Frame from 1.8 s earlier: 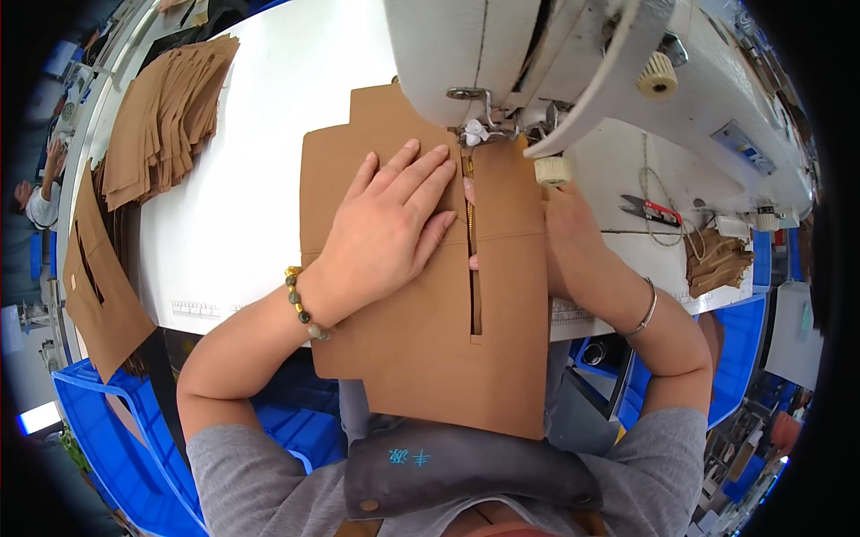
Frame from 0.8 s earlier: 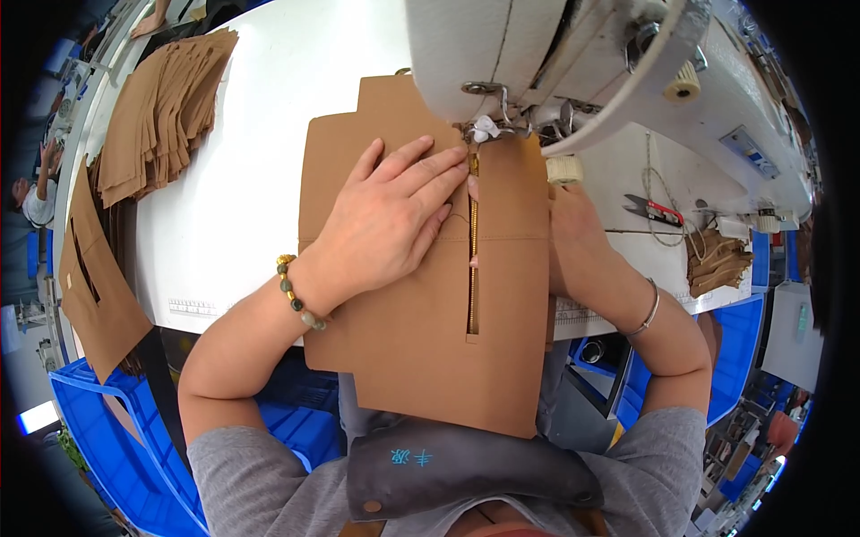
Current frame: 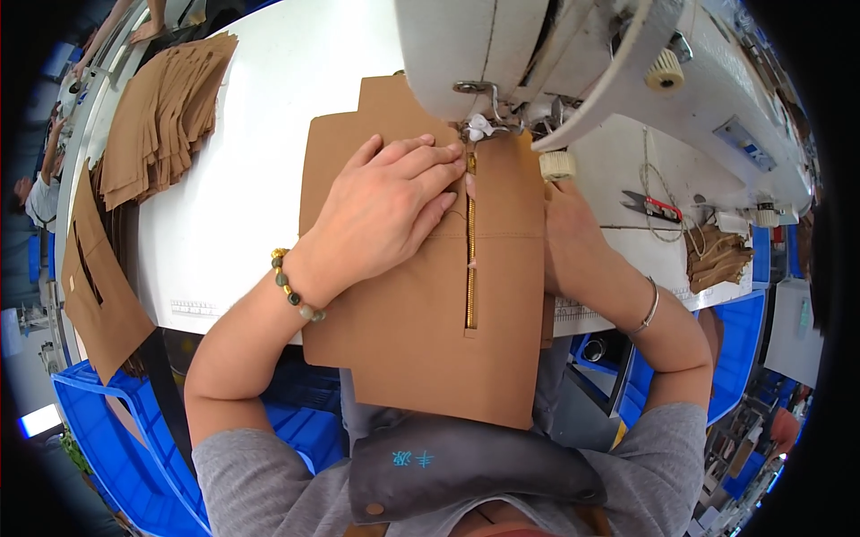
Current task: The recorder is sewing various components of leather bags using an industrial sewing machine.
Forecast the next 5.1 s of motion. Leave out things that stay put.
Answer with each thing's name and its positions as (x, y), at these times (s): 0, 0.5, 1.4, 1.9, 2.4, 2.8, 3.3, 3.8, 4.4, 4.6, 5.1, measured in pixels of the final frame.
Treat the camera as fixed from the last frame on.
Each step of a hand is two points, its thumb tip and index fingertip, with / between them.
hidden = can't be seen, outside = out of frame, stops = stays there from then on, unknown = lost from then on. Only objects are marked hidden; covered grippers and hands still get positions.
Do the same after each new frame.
sewing machine handwheel: hidden hidden hidden hidden (804, 222) (807, 197) stops
left hand: (440, 200)/(458, 163) (456, 210)/(459, 162) (462, 205)/(461, 159) (466, 224)/(460, 161) (465, 230)/(456, 160) (462, 225)/(452, 158) (462, 230)/(454, 162) (458, 238)/(468, 185) (461, 225)/(468, 179) (463, 218)/(467, 172) (458, 212)/(463, 166)
right hand: (494, 240)/(477, 190) (578, 247)/(566, 209) (810, 202)/(806, 193) (801, 210)/(798, 199) (798, 232)/(801, 235) (589, 166)/(595, 148) (563, 110)/(551, 102) (487, 198)/(492, 182) (486, 198)/(491, 179) (489, 192)/(495, 173) (487, 182)/(498, 168)

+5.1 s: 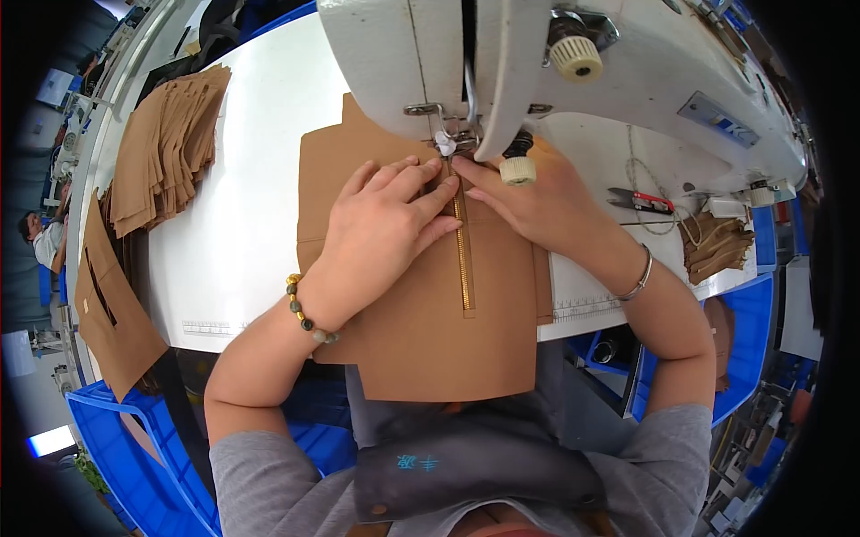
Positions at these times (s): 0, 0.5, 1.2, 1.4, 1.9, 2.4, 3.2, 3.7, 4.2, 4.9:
left hand: (446, 224)/(448, 180) (439, 205)/(427, 183) (277, 375)/(271, 372) (307, 380)/(302, 384) (462, 385)/(465, 330) unknown
right hand: (472, 193)/(482, 179) (488, 187)/(494, 179) (565, 295)/(567, 289) (547, 295)/(549, 284) (529, 299)/(535, 289) (530, 294)/(536, 285) (533, 294)/(534, 286) (537, 297)/(538, 290) (537, 300)/(540, 290) (481, 325)/(479, 311)

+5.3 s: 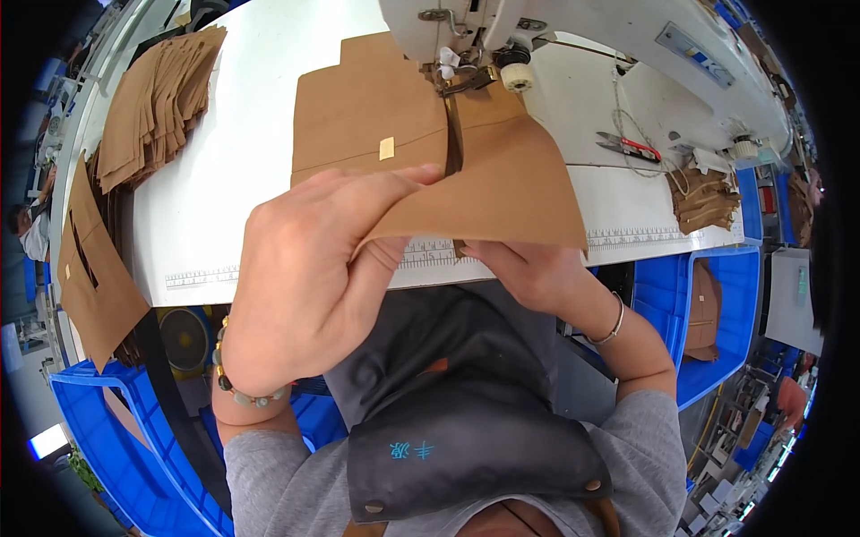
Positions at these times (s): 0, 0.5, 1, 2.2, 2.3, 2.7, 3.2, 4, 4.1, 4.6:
brown leather panel with gold zipper: (419, 148) (418, 149) (420, 152) (420, 162) (421, 162) (420, 163) (419, 162) (416, 166) (416, 165) (416, 157)
left hand: (415, 214)/(414, 170) (413, 227)/(418, 181) (407, 257)/(419, 214) (431, 300)/(462, 246) (429, 298)/(461, 247) (454, 311)/(461, 250) (440, 291)/(457, 252) (451, 267)/(444, 169) (452, 269)/(446, 170) (450, 256)/(446, 156)
right hand: (486, 257)/(480, 240) (494, 261)/(493, 245) (500, 275)/(485, 253) (477, 304)/(471, 266) (478, 303)/(472, 266) (504, 300)/(494, 273) (476, 268)/(473, 238) (468, 247)/(464, 161) (470, 249)/(464, 162) (471, 243)/(467, 156)

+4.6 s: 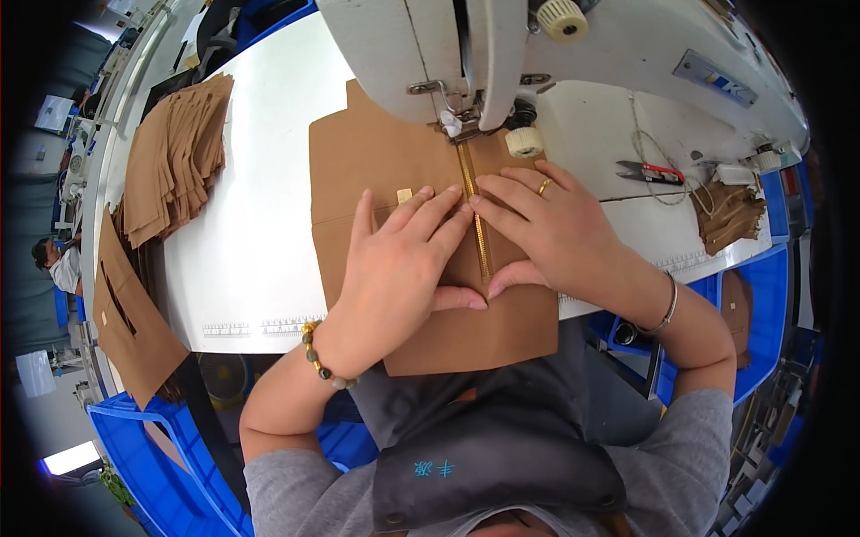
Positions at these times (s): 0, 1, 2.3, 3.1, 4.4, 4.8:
brown leather panel with gold zipper: (434, 209) (428, 160) (411, 113) (408, 106) (398, 101) (397, 99)
left hand: (474, 304)/(464, 205) (468, 280)/(462, 222) (461, 206)/(451, 152) (470, 217)/(452, 153) (474, 205)/(457, 154) (473, 205)/(458, 153)
right hand: (494, 288)/(485, 203) (500, 264)/(493, 217) (488, 212)/(480, 164) (486, 200)/(473, 152) unknown

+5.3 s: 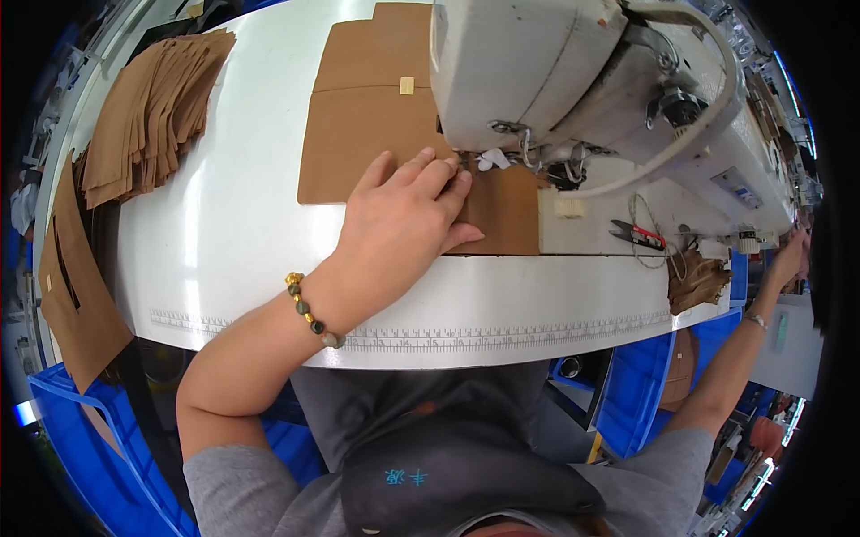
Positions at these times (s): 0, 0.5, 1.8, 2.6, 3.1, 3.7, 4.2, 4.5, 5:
brown leather panel with gold zipper: (417, 105) (426, 120) (540, 188) (538, 190) (534, 193) (585, 203) (553, 203) (546, 188) (527, 191)
sewing machine handwheel: (795, 226) (784, 235) (784, 206) (782, 224) (783, 221) (794, 224) stops
left hand: (467, 232)/(463, 175) (485, 256)/(487, 202) (480, 247)/(501, 210) (485, 228)/(507, 193) (483, 221)/(505, 185) (496, 220)/(532, 185) (440, 233)/(473, 195) (426, 207)/(458, 199) (407, 321)/(430, 283)
right hand: (794, 227)/(786, 222) (774, 243)/(770, 235) (789, 192)/(791, 185) (776, 239)/(767, 230) (790, 216)/(789, 209) (521, 329)/(511, 300) (648, 291)/(651, 253) (572, 288)/(581, 233) (510, 234)/(506, 221)

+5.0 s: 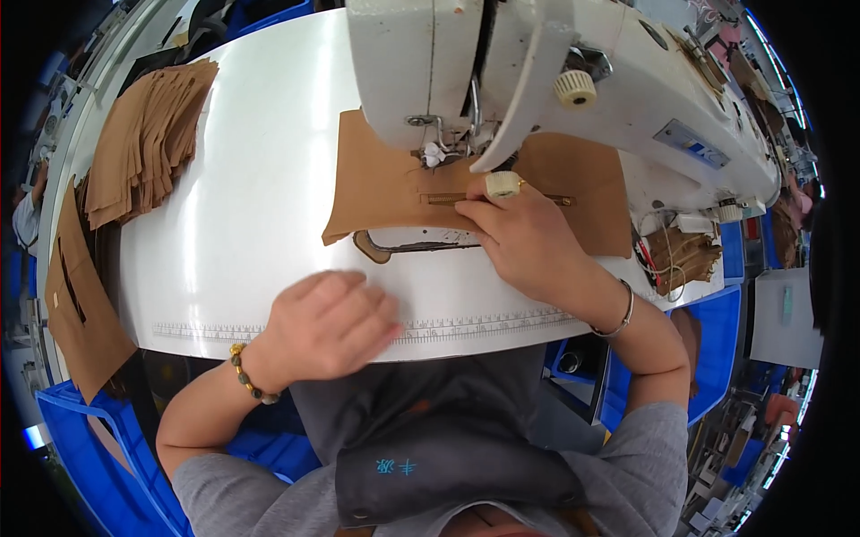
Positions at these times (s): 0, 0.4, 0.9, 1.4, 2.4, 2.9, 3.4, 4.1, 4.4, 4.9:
brown leather panel with gold zipper: (490, 185) (486, 173) (480, 178) (475, 191) (479, 166) (474, 167) (472, 168) (481, 162) (492, 171) (502, 178)
sewing machine handwheel: (775, 181) hidden hidden hidden (798, 153) (798, 196) (799, 196) (768, 210) (773, 185) (773, 185)
left hand: (384, 317)/(399, 278) (402, 149)/(401, 123) (420, 135)/(418, 113) (337, 159)/(335, 126) (426, 224)/(425, 181) (430, 222)/(427, 182) (431, 222)/(427, 180) (427, 224)/(426, 183) (415, 227)/(422, 182) (408, 225)/(416, 185)
right hand: (477, 228)/(473, 217) (471, 221)/(466, 202) (473, 227)/(466, 209) (458, 278)/(460, 208) unknown

